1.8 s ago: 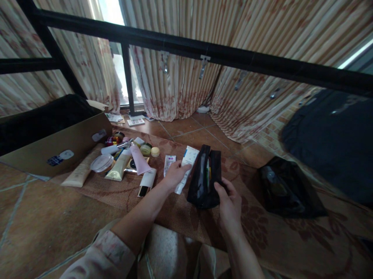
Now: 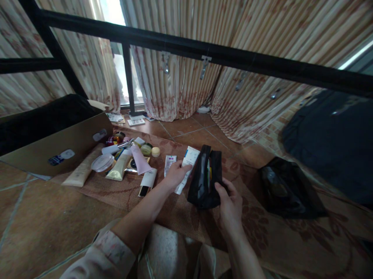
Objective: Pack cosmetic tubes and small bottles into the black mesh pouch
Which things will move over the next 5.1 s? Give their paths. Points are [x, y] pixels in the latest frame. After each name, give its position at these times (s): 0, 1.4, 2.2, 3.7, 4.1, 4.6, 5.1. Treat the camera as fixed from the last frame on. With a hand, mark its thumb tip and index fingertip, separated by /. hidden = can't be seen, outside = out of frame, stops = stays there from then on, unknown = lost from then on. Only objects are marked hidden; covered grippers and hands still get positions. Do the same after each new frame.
left hand: [192, 167]/[192, 168] [192, 168]/[192, 168] [193, 168]/[192, 169] [193, 168]/[193, 169] [192, 165]/[192, 168] [194, 165]/[190, 163] [193, 159]/[191, 160]

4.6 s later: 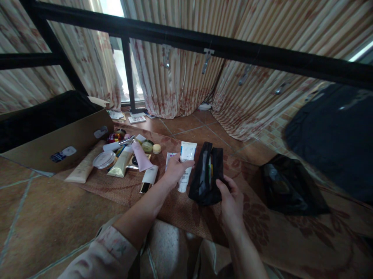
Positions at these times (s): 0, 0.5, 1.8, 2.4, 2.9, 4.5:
white cosmetic tube with blue label: [186, 166] [185, 171] [185, 174] [185, 175] [185, 175] [181, 177]
left hand: [196, 162]/[192, 160] [194, 156]/[192, 157] [192, 156]/[192, 159] [186, 154]/[193, 161] stops

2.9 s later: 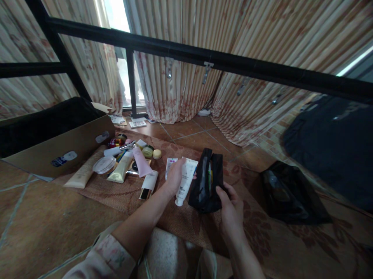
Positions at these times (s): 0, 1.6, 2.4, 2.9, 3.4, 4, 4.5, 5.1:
left hand: [184, 158]/[192, 166] [184, 160]/[189, 165] [200, 168]/[194, 171] [203, 181]/[202, 174] [200, 179]/[200, 177] [203, 177]/[198, 179] [196, 174]/[196, 170] [196, 170]/[198, 165]

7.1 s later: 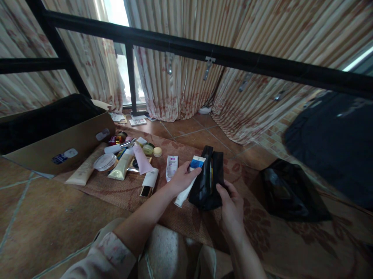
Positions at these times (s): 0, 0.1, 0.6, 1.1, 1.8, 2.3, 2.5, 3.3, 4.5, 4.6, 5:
white cosmetic tube with blue label: [189, 180] [189, 182] [190, 184] [190, 184] [190, 184] [190, 180] [192, 170] [197, 166] [191, 157] stops
left hand: [201, 168]/[200, 168] [202, 170]/[201, 171] [199, 171]/[197, 168] [198, 168]/[197, 171] [197, 167]/[196, 172] [196, 165]/[197, 166] [198, 166]/[198, 159] [195, 179]/[197, 166] [190, 161]/[194, 165] [192, 163]/[195, 166] [194, 170]/[197, 166]

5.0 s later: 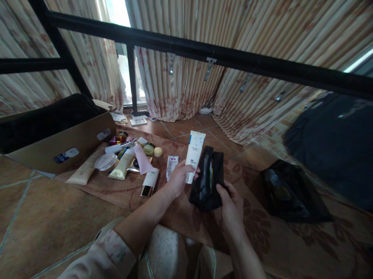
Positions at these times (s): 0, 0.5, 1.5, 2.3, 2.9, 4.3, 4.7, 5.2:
white cosmetic tube with blue label: [194, 157] [195, 156] [195, 157] [195, 157] [195, 157] [192, 165] stops
left hand: [195, 170]/[197, 166] [196, 171]/[198, 167] [197, 172]/[198, 168] [197, 171]/[198, 168] [198, 170]/[198, 167] [199, 168]/[199, 166] [198, 164]/[198, 166] [194, 158]/[199, 165]

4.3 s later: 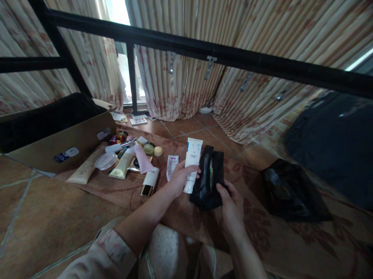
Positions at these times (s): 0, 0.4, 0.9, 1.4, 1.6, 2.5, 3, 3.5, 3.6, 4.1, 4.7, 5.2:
left hand: [199, 167]/[199, 166] [198, 163]/[198, 165] [194, 158]/[199, 164] [188, 156]/[201, 162] [189, 158]/[201, 162] [195, 160]/[198, 168] [195, 163]/[196, 167] [196, 163]/[196, 167] [196, 163]/[196, 167] [196, 163]/[195, 167] [199, 166]/[196, 168] [201, 169]/[196, 167]

